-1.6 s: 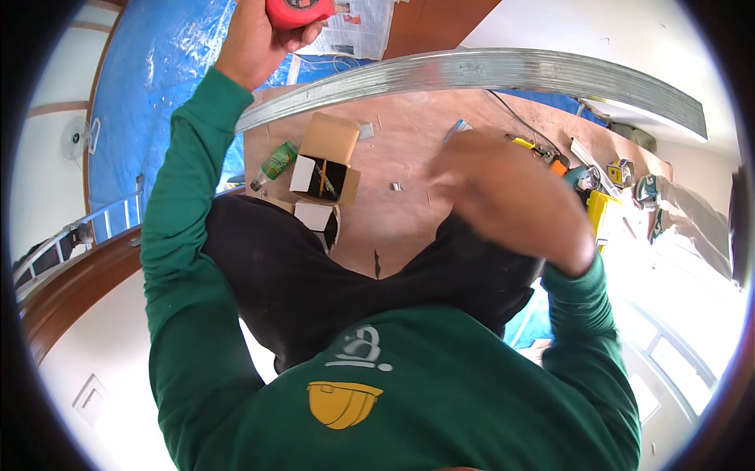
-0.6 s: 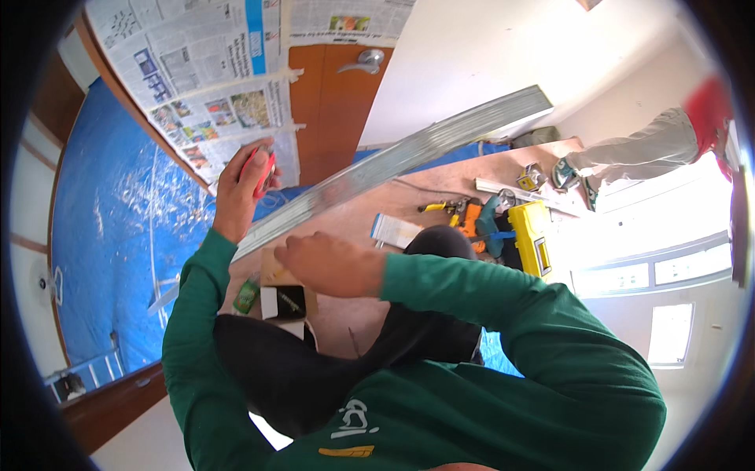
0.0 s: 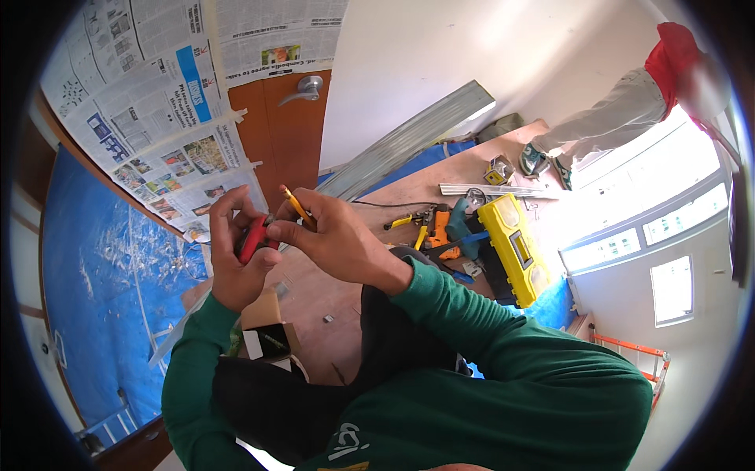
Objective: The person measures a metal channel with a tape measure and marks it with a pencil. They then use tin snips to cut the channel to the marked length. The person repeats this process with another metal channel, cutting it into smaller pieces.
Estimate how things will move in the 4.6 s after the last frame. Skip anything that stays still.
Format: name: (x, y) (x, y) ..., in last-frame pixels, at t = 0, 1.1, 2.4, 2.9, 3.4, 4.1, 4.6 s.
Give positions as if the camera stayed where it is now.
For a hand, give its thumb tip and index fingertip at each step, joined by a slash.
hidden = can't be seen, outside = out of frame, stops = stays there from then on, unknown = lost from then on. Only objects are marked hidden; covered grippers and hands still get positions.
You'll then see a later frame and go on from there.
red tape measure: (252, 238) (229, 278) (248, 283) (250, 285) (237, 295) (228, 303) (229, 301)
yellow pencil: (297, 205) (486, 83) (510, 154) (372, 183) (303, 228) (244, 270) (242, 284)
left hand: (277, 261)/(240, 185) (243, 263)/(231, 270) (265, 281)/(257, 283) (267, 286)/(259, 280) (261, 279)/(255, 288) (250, 288)/(239, 299) (251, 288)/(240, 300)
right hand: (272, 232)/(285, 221) (472, 92)/(477, 106) (502, 167)/(499, 165) (378, 153)/(364, 163) (273, 257)/(285, 250) (250, 267)/(252, 264) (250, 284)/(254, 277)

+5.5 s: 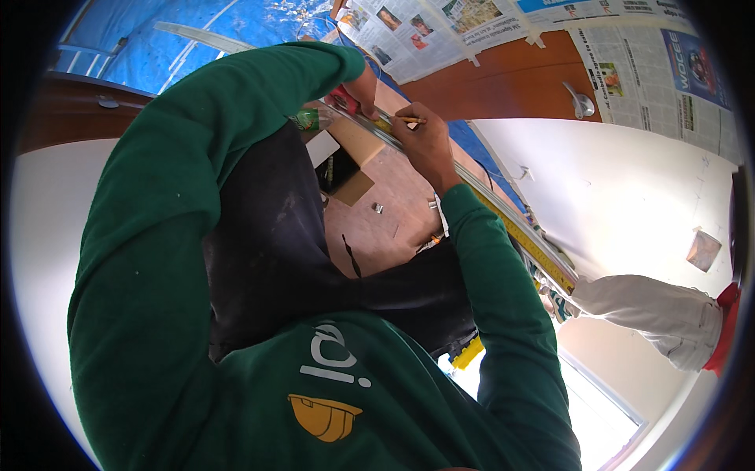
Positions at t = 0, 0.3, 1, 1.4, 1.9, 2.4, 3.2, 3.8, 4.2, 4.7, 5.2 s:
red tape measure: (343, 99) (343, 99) (343, 99) (341, 99) (336, 85) (401, 29) (301, 184) hidden hidden hidden (683, 393)
yellow pencil: (408, 119) (410, 119) (411, 121) (408, 119) (516, 117) (554, 251) hidden hidden hidden hidden hidden
left hand: (374, 118)/(349, 108) (375, 117)/(349, 108) (376, 118)/(349, 110) (374, 118)/(349, 110) (370, 99)/(352, 87) (438, 32)/(417, 37) (320, 178)/(294, 195) unknown
right hand: (393, 120)/(399, 120) (395, 119)/(399, 119) (395, 121)/(400, 121) (395, 119)/(400, 118) (502, 105)/(498, 102) (527, 198)/(536, 178) (412, 307)/(405, 297) (673, 309)/(652, 298) unknown

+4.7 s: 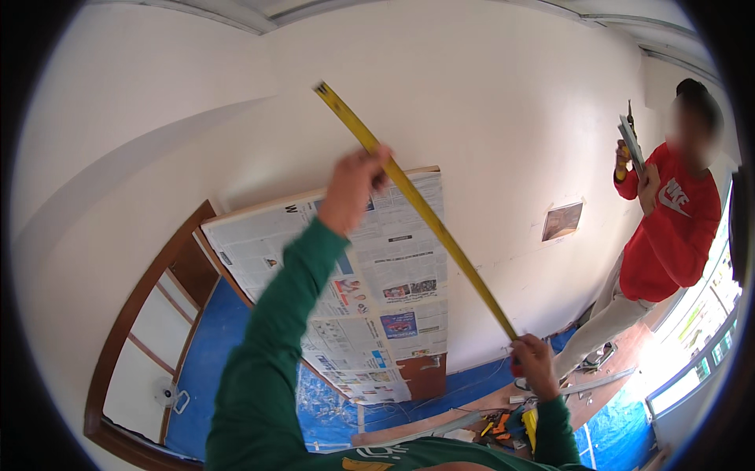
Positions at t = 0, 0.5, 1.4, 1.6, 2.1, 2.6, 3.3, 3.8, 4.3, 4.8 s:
red tape measure: (520, 363) (590, 346) (565, 277) (568, 277) (564, 274) (561, 274) (545, 410) outside outside (378, 450)
left hand: (381, 146)/(392, 161) (296, 39)/(298, 43) (299, 3)/(306, 4) (292, 2)/(300, 4) (293, 1)/(299, 3) (295, 1)/(299, 3) (365, 236)/(376, 231) (386, 462)/(393, 457) outside (382, 455)/(381, 455)
right hand: (519, 346)/(514, 352) (590, 325)/(585, 339) (562, 246)/(555, 265) (563, 246)/(556, 265) (561, 241)/(553, 263) (557, 243)/(549, 263) (539, 401)/(535, 409) (388, 457)/(386, 461) (419, 454)/(418, 460) (489, 420)/(493, 424)

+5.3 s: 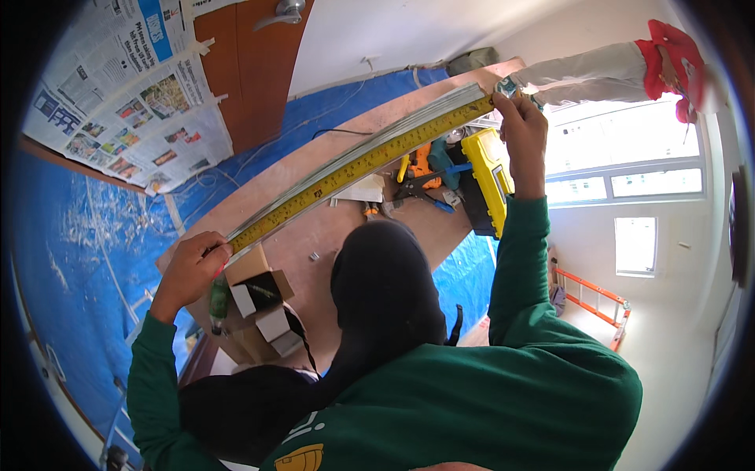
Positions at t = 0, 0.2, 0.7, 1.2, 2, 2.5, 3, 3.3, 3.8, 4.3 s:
red tape measure: (216, 261) (222, 250) (224, 250) (240, 239) (242, 246) (229, 246) stops
yellow pencil: hidden hidden hidden (289, 145) (292, 198) (280, 197) stops
left hand: (226, 247)/(224, 257) (232, 235)/(232, 246) (239, 243)/(234, 251) (247, 237)/(229, 229) (246, 244)/(236, 239) (239, 239)/(233, 234) stops
right hand: (498, 96)/(497, 107) (492, 93)/(491, 104) (495, 97)/(495, 101) (292, 144)/(282, 164) (291, 201)/(297, 194) (278, 203)/(283, 193) stops

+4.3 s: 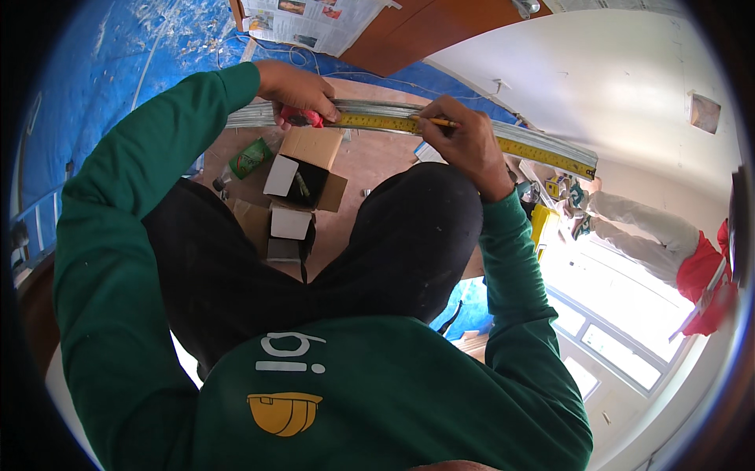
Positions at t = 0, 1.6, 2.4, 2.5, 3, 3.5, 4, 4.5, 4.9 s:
red tape measure: (303, 117) (340, 73) (388, 135) (392, 140) (407, 162) stops
yellow pencil: (436, 121) (530, 106) (457, 218) (445, 225) (437, 225) (437, 225) (437, 225) hidden hidden
yellow-handled tin snips: hidden (484, 171) (484, 171) (484, 171) (484, 171) (484, 171) (476, 167) (464, 236) hidden
left hand: (338, 118)/(322, 115) (366, 79)/(355, 76) (385, 185)/(385, 174) (382, 185)/(385, 169) (382, 195)/(403, 182) (338, 89)/(342, 67) (376, 84)/(396, 59) (385, 111)/(390, 74) (375, 141)/(378, 97)
right hand: (425, 121)/(429, 118) (512, 109)/(511, 102) (443, 220)/(440, 228) (433, 229)/(432, 234) (448, 232)/(455, 231) (454, 209)/(458, 209) (472, 170)/(474, 177) (452, 249)/(443, 231) (425, 247)/(418, 236)

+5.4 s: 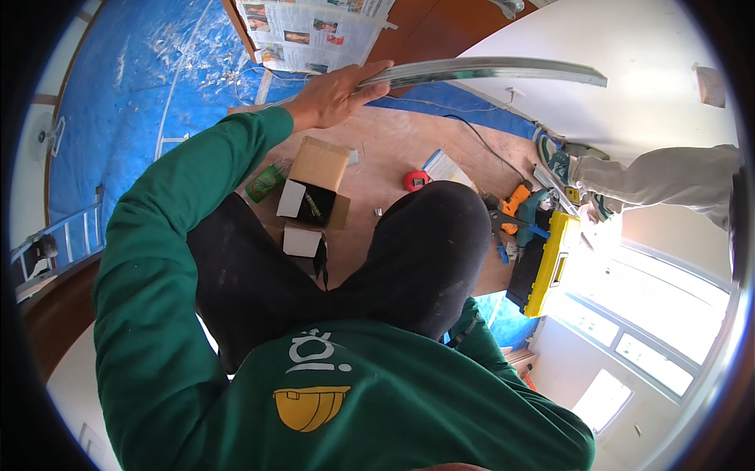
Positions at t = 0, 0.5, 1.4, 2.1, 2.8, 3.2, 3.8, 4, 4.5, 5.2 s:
long metal channel: (372, 81) (426, 67) (432, 68) (437, 66) (442, 68) (447, 69) (444, 73) (445, 76) (446, 83) (451, 97)
yellow-handled tin snips: hidden hidden (478, 135) (475, 129) (478, 131) (478, 134) (476, 151) (486, 141) (479, 136) (479, 139)
left hand: (388, 92)/(387, 67) (464, 74)/(433, 70) (462, 75)/(433, 70) (464, 76)/(431, 76) (464, 78)/(430, 78) (468, 83)/(434, 83) (469, 98)/(446, 80) (469, 107)/(452, 80) (472, 112)/(455, 87) (467, 122)/(455, 80)
right hand: (429, 283)/(426, 274) (427, 287)/(426, 278) (459, 182)/(477, 156) (458, 171)/(480, 150) (464, 177)/(483, 151) (465, 172)/(485, 156) (460, 193)/(477, 173) (468, 181)/(486, 156) (461, 169)/(484, 139) (465, 163)/(486, 133)

